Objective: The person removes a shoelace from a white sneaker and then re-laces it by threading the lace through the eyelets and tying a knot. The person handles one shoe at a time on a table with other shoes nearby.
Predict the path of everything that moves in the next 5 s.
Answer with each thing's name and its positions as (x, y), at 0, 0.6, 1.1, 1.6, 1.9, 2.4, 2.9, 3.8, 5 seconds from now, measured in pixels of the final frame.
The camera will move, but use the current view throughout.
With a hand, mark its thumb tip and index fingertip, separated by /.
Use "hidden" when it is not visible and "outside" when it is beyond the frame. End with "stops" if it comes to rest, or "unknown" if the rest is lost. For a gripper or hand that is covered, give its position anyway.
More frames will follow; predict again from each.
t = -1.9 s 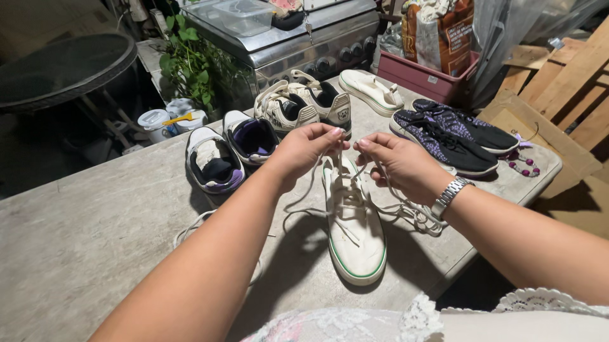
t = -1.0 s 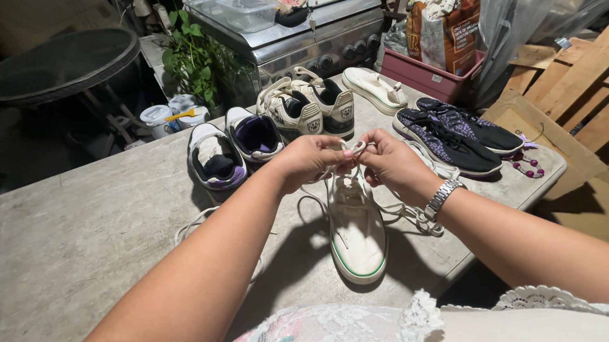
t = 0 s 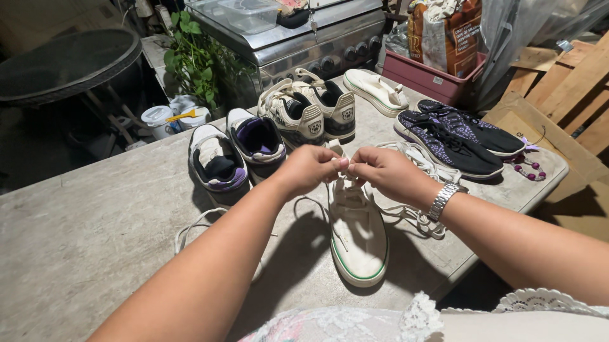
white shoelace: (348, 179) (347, 174) (351, 168) (350, 173) (349, 176) (349, 180) (350, 179) (339, 183) (350, 203)
left hand: (347, 163)/(344, 170) (346, 148)/(353, 161) (338, 151)/(336, 162) (324, 156)/(323, 166) (313, 161)/(311, 172) (306, 168)/(304, 180) (307, 165)/(304, 177) (315, 202)/(317, 197) (322, 229)/(347, 213)
right hand: (348, 167)/(349, 175) (356, 154)/(353, 166) (376, 164)/(372, 165) (393, 166)/(388, 172) (400, 172)/(395, 177) (407, 177)/(407, 187) (413, 175)/(409, 183) (352, 186)/(348, 184) (378, 237)/(369, 222)

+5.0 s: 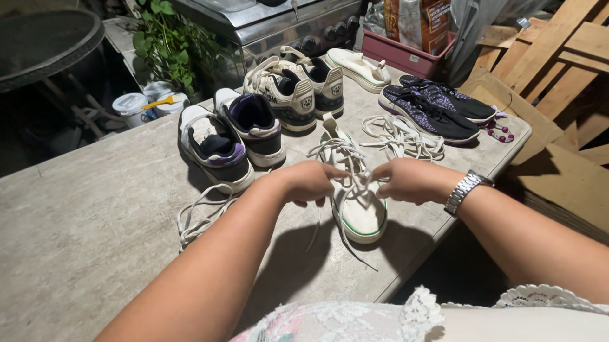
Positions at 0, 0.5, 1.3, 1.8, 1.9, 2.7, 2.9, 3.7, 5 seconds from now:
white sneaker with green trim: (352, 185) (349, 183) (358, 119) (376, 65) (381, 60) (397, 50) (404, 41) (387, 49) (372, 57)
white sneaker with green trim: (358, 70) (358, 70) (358, 70) (358, 70) (358, 70) (358, 70) (366, 54) (361, 60) (368, 57)
white shoelace: (348, 169) (347, 165) (358, 98) (376, 45) (380, 38) (394, 36) (401, 29) (384, 38) (367, 48)
left hand: (327, 193)/(348, 177) (337, 185)/(330, 191) (349, 126)/(339, 122) (374, 75)/(357, 73) (380, 67)/(370, 72) (394, 52)/(387, 63) (374, 56)/(362, 58) (371, 73)/(361, 70) (370, 54)/(360, 54)
right hand: (379, 197)/(368, 185) (365, 207)/(383, 217) (374, 138)/(384, 148) (408, 81)/(412, 91) (416, 75)/(410, 84) (434, 57)/(428, 60) (438, 50)/(432, 52) (415, 50)/(410, 54) (396, 66)/(391, 65)

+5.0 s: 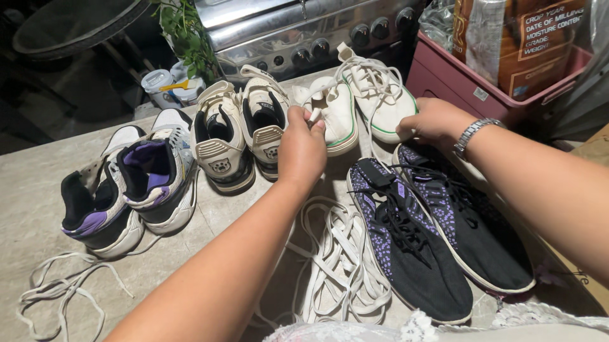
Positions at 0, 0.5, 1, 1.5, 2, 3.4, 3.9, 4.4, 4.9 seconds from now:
white sneaker with green trim: (380, 99) (384, 99) (360, 91) stops
white sneaker with green trim: (333, 116) (336, 116) (354, 121) (374, 114) (341, 147) (137, 291) (161, 300) (181, 301) (146, 320)
white shoelace: (377, 83) (383, 84) (366, 76) stops
left hand: (320, 120)/(306, 116) (324, 123)/(308, 118) (346, 110)/(330, 106) (334, 85)/(325, 85) (308, 126)/(314, 125) (117, 262)/(128, 261) (131, 274)/(137, 269) (153, 278)/(154, 280) (91, 262)/(95, 259)
right hand: (399, 129)/(399, 121) (406, 136)/(414, 121) (368, 104)/(352, 121) (424, 71)/(407, 93) (411, 83)/(406, 91) (130, 261)/(142, 279) (217, 311)/(229, 284) (206, 306)/(221, 277) (160, 296)/(170, 273)

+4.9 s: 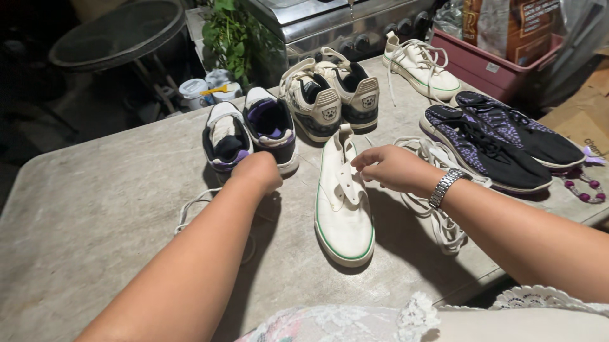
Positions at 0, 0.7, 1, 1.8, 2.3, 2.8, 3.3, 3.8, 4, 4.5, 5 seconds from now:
white shoelace: (198, 211) (205, 208) (205, 209) (203, 218) (209, 212) (207, 211) (203, 209) (211, 209) (209, 212) (212, 215) (212, 217)
left hand: (271, 181)/(268, 182) (273, 208)/(271, 204) (315, 186)/(314, 182) (356, 180)/(351, 155) (349, 185)/(327, 181) (333, 166)/(324, 176) (334, 163)/(333, 171) (336, 168)/(336, 174) (325, 172)/(326, 180) (326, 216)/(329, 209) (329, 206)/(316, 203)
right hand: (362, 173)/(353, 167) (348, 214)/(357, 164) (362, 191)/(361, 163) (361, 169)/(356, 172) (380, 169)/(378, 173) (343, 202)/(343, 203) (345, 204)/(341, 198) (324, 212)/(328, 213) (329, 209)/(328, 211) (330, 200)/(331, 205) (343, 194)/(334, 199)

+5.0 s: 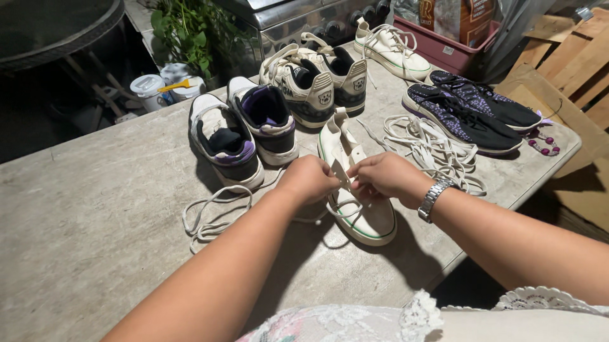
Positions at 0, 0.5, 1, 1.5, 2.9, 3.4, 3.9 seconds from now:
white shoelace: (217, 216) (220, 216) (221, 217) (221, 214) (332, 186) (333, 179) (306, 200)
left hand: (345, 187)/(329, 187) (345, 188)/(338, 188) (349, 190)/(341, 188) (342, 175)/(348, 173) (334, 185)/(320, 176) (332, 186)/(320, 184) (350, 144)/(360, 135)
right hand: (358, 173)/(348, 179) (355, 184)/(353, 189) (353, 182)/(355, 191) (370, 158)/(374, 168) (430, 93)/(425, 103) (384, 146)/(379, 155) (335, 199)/(327, 201)

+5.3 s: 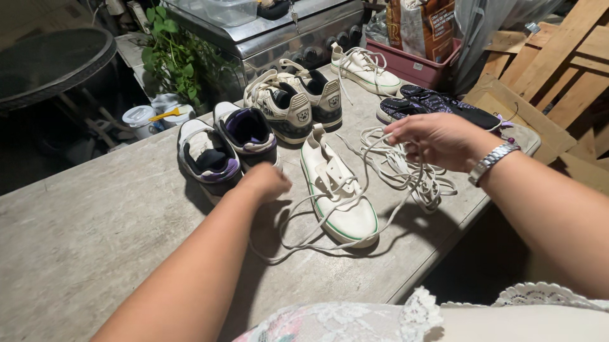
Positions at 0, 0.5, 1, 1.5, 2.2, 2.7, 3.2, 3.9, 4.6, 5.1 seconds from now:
white shoelace: (328, 214) (344, 200) (330, 200) (323, 190) (328, 188) (316, 193) (325, 202) (308, 196) (318, 211) (332, 225)
left hand: (287, 188)/(283, 187) (368, 144)/(358, 146) (287, 141)/(282, 151) (298, 163)/(293, 158) (302, 144)/(300, 150) (247, 196)/(241, 205) (331, 169)/(318, 165) (312, 154)/(306, 156) (285, 207)/(277, 207) (359, 187)/(345, 176)
right hand: (397, 134)/(387, 133) (376, 137)/(370, 139) (396, 135)/(393, 140) (378, 141)/(373, 148) (378, 145)/(371, 147) (411, 156)/(407, 159) (367, 159)/(363, 165) (379, 140)/(380, 144) (383, 174)/(391, 176) (384, 180)/(387, 183)

